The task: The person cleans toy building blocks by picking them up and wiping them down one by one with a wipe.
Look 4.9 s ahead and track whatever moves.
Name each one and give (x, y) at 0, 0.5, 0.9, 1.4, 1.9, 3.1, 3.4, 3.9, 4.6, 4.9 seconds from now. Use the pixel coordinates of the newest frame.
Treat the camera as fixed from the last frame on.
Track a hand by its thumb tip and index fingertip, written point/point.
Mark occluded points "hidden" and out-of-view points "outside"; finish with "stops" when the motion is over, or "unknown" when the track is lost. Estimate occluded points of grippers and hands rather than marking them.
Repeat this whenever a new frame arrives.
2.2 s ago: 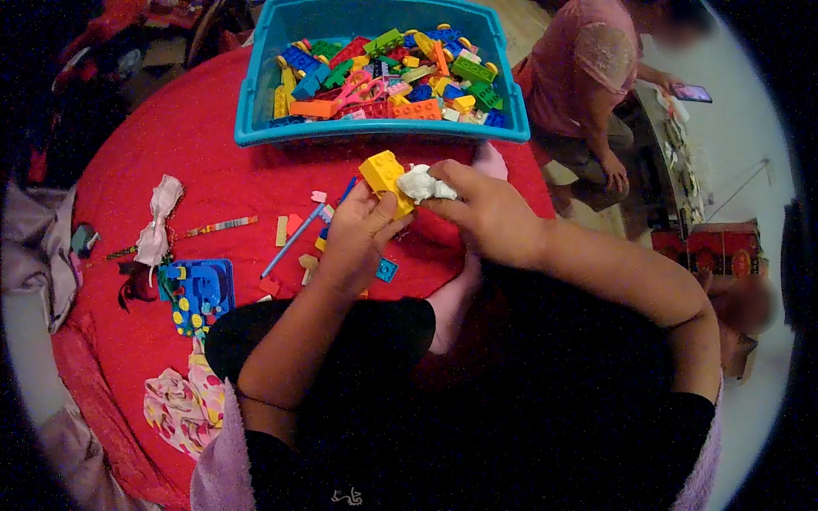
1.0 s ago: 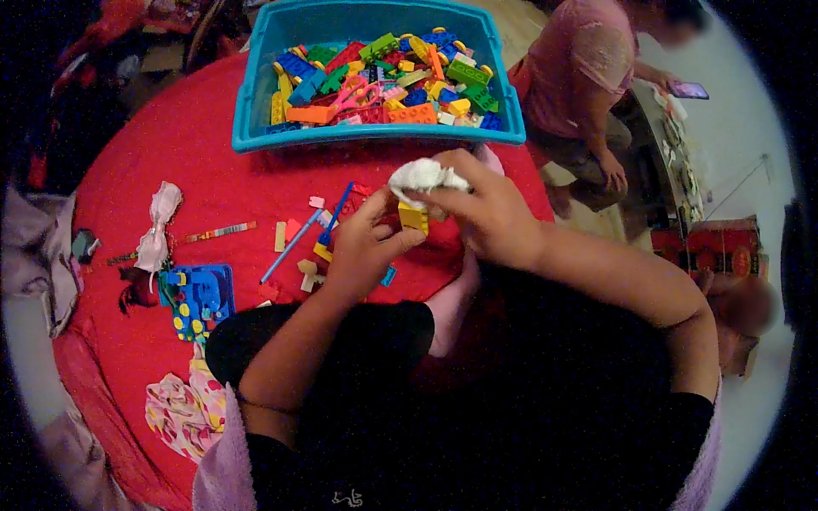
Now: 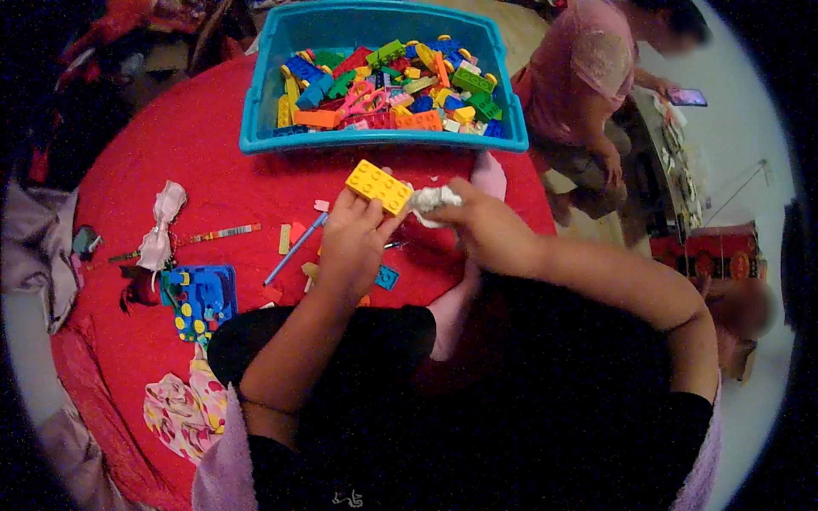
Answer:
crumpled white wipe: (435, 201) (426, 186) (426, 187) (455, 167) (448, 173) (434, 174) (421, 191) (450, 166) (440, 162) (433, 182)
large yellow block: (380, 187) (373, 188) (433, 242) (352, 102) (340, 107) stops
blue rod with yellow block end: (339, 225) (339, 225) (339, 225) (339, 225) (341, 190) (384, 259) (379, 225) (370, 219) stops
left hand: (381, 200)/(376, 172) (355, 181)/(374, 172) (440, 253)/(435, 202) (327, 147)/(298, 115) (348, 215)/(343, 195) (419, 234)/(403, 182) (422, 229)/(396, 182) (417, 223)/(385, 177) (409, 213)/(380, 175) (413, 218)/(388, 177)
right hand: (462, 226)/(429, 207) (441, 220)/(428, 198) (444, 228)/(424, 205) (474, 203)/(441, 177) (463, 204)/(435, 183) (455, 203)/(430, 187) (445, 224)/(411, 207) (459, 199)/(435, 178) (452, 206)/(426, 174) (444, 217)/(416, 194)

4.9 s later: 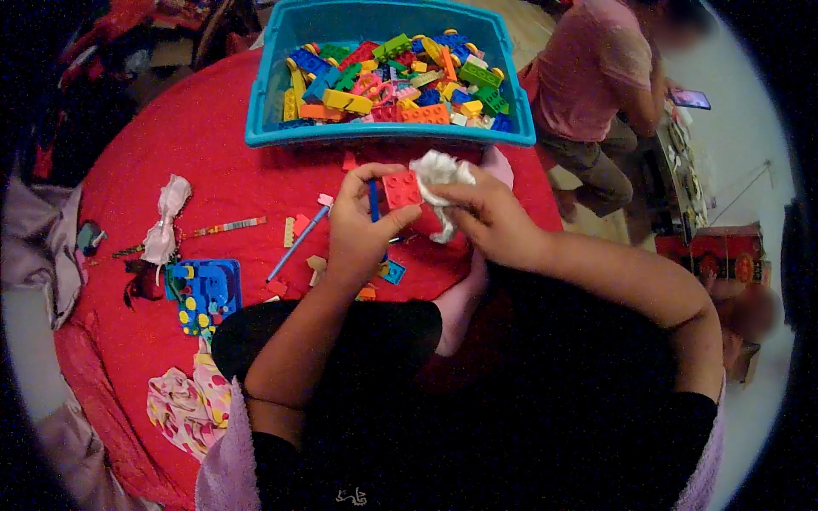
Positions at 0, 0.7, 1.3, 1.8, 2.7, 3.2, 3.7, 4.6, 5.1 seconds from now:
crumpled white wipe: (441, 176) (437, 165) (427, 186) (459, 149) (435, 189) (448, 180) (454, 163) (442, 199) (450, 196)
red square block: (401, 190) (407, 194) (405, 188) (404, 182) (376, 167) (291, 109) stops
blue rod with yellow block end: (376, 211) (375, 307) stops
lavender, pink and green stacked block: hidden hidden hidden hidden hidden (342, 213) (411, 194) (420, 211) (404, 192)
left hand: (421, 212)/(395, 171) (419, 213)/(400, 156) (418, 211)/(408, 177) (401, 198)/(394, 159) (393, 185)/(374, 148) (337, 212)/(345, 199) (414, 207)/(412, 176) (427, 230)/(414, 187) (414, 215)/(401, 172)
right hand: (452, 212)/(423, 188) (459, 208)/(419, 179) (447, 221)/(416, 202) (480, 194)/(446, 150) (472, 225)/(439, 210) (470, 217)/(444, 201) (458, 203)/(456, 183) (449, 212)/(442, 188) (466, 208)/(446, 190)

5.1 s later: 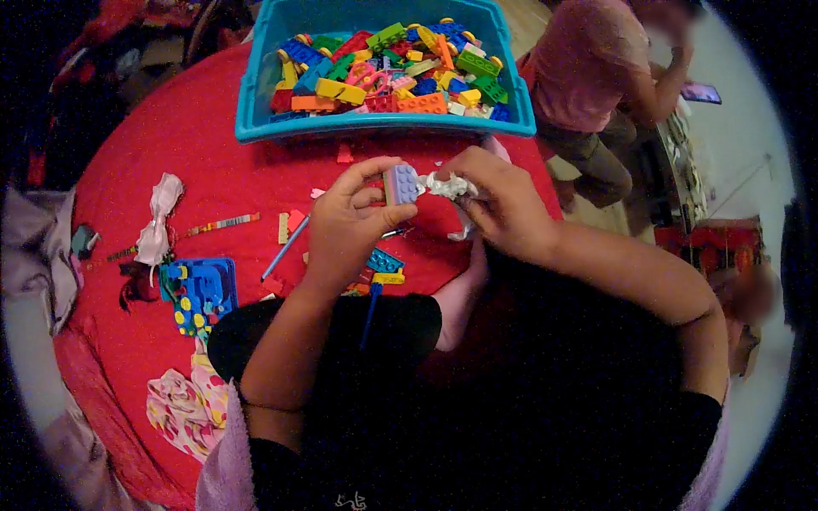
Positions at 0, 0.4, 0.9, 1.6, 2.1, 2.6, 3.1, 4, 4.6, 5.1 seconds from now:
crumpled white wipe: (449, 189) (441, 202) (442, 205) (438, 215) (463, 184) (447, 205) (445, 193) (463, 181) (435, 225) (445, 223)
lavender, pink and green stacked block: (400, 185) (410, 195) (403, 191) (411, 185) (411, 186) (405, 191) (419, 196) (427, 200) (407, 193) (372, 162)
left hand: (411, 210)/(397, 164) (418, 215)/(407, 174) (415, 215)/(400, 169) (418, 204)/(419, 168) (394, 189)/(419, 171) (419, 215)/(407, 171) (430, 219)/(424, 181) (424, 216)/(415, 168) (400, 192)/(407, 176) (381, 167)/(373, 149)
right hand: (466, 202)/(444, 183) (460, 210)/(435, 192) (459, 215)/(432, 194) (452, 220)/(426, 200) (473, 189)/(457, 159) (462, 209)/(432, 191) (463, 201)/(438, 183) (465, 189)/(452, 172) (457, 230)/(424, 219) (469, 226)/(445, 211)

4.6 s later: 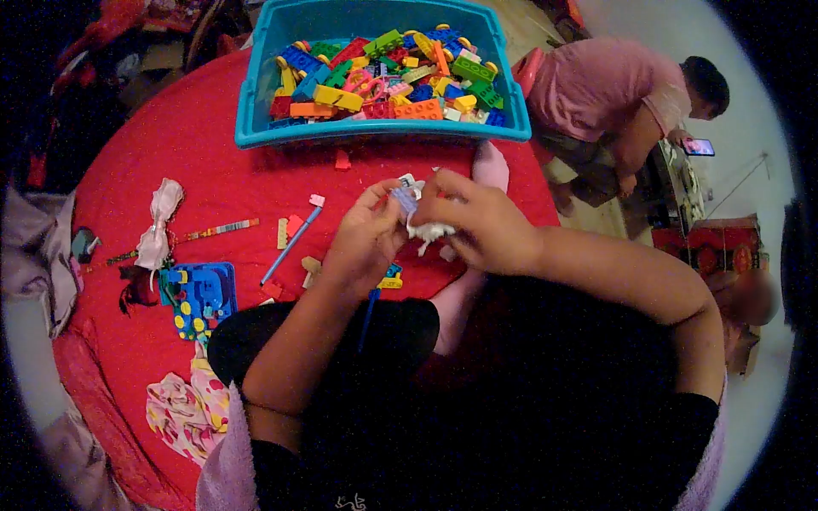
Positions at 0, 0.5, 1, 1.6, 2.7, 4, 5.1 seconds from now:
crumpled white wipe: (431, 230) (441, 228) (437, 234) (457, 184) (446, 196) (443, 200) (451, 205)
lavender, pink and green stacked block: (404, 199) (370, 169) (283, 73) stops
small coral block: (343, 160) (343, 162) (343, 163) (393, 179) (414, 207) (402, 188) (415, 200)
left hand: (397, 198)/(404, 182) (378, 174)/(371, 155) (346, 184)/(353, 161) (403, 190)/(396, 156) (424, 217)/(398, 172) (410, 198)/(391, 166) (426, 213)/(423, 180)
right hand: (453, 235)/(420, 225) (465, 231)/(441, 216) (459, 235)/(435, 223) (457, 192)/(448, 172) (437, 210)/(439, 192) (444, 210)/(436, 186) (430, 201)/(437, 186)

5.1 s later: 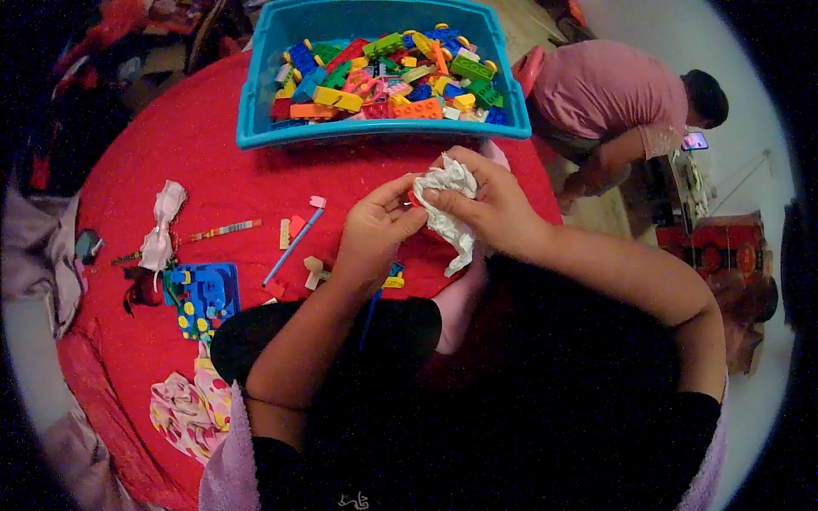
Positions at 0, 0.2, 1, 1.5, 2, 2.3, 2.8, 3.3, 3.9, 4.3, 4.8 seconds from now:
crumpled white wipe: (449, 202) (458, 199) (455, 209) (460, 191) (445, 213) (442, 204) (460, 196) (449, 222) (460, 217) (452, 234) (475, 196)
small pink block: (317, 202) (317, 202) (319, 205) (419, 190) (404, 182) (410, 194) (418, 197) (424, 213) (432, 210) (421, 221) hidden
long cream block: (285, 234) (285, 234) (285, 234) (285, 234) (285, 234) (285, 234) (285, 234) (285, 234) (285, 234) (285, 234) (324, 233)
left hand: (424, 211)/(421, 178) (425, 207)/(423, 176) (314, 188)/(317, 171) (414, 202)/(409, 183) (415, 197)/(409, 170) (410, 207)/(407, 176) (423, 212)/(415, 175) (424, 226)/(409, 171) (433, 223)/(423, 184) (422, 226)/(412, 224) (303, 235)/(284, 223)
right hand: (428, 199)/(434, 184) (440, 188)/(448, 175) (437, 204)/(440, 191) (446, 177)/(449, 161) (426, 200)/(431, 185) (422, 192)/(425, 175) (439, 182)/(448, 165) (424, 198)/(431, 174) (435, 195)/(445, 176) (429, 239)/(425, 211) (456, 163)/(466, 153)

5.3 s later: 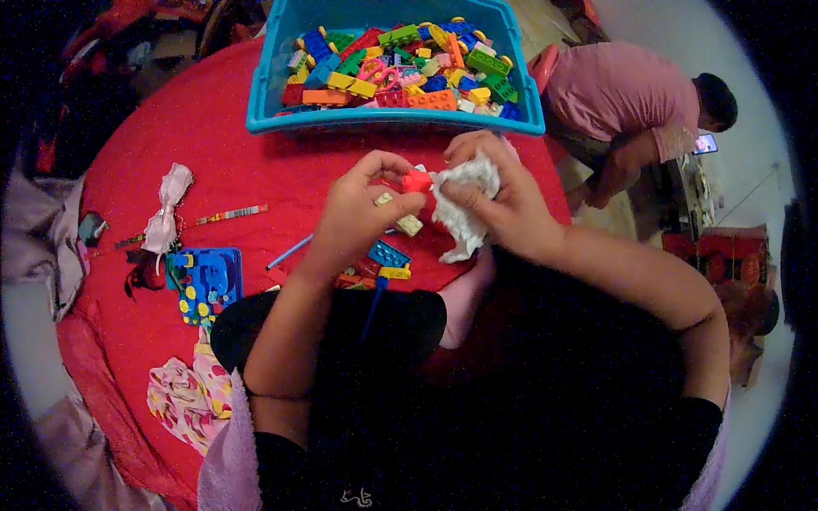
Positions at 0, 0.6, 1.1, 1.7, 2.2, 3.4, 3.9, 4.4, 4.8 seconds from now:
crumpled white wipe: (467, 202) (459, 203) (451, 213) (464, 205) (465, 252) (452, 212) (451, 209) (457, 213) (463, 210)
small coral block: (415, 183) (421, 191) (415, 188) (421, 192) (406, 173) (377, 198) (365, 190) (388, 206) (382, 199)
long cream block: (401, 217) (409, 236) (392, 252) (398, 245) (401, 227) (413, 182) (398, 185) (424, 224) (420, 193)
left hand: (420, 198)/(410, 171) (431, 214)/(424, 184) (421, 214)/(416, 174) (427, 219)/(421, 178) (421, 196)/(401, 157) (424, 199)/(419, 178) (402, 177)/(404, 163) (433, 211)/(425, 200) (421, 187)/(429, 175)
right hand: (449, 182)/(455, 157) (436, 175)/(442, 163) (424, 203)/(434, 170) (439, 188)/(445, 180) (421, 242)/(424, 237) (432, 207)/(436, 187) (433, 199)/(430, 148) (432, 207)/(427, 185) (437, 199)/(432, 167)

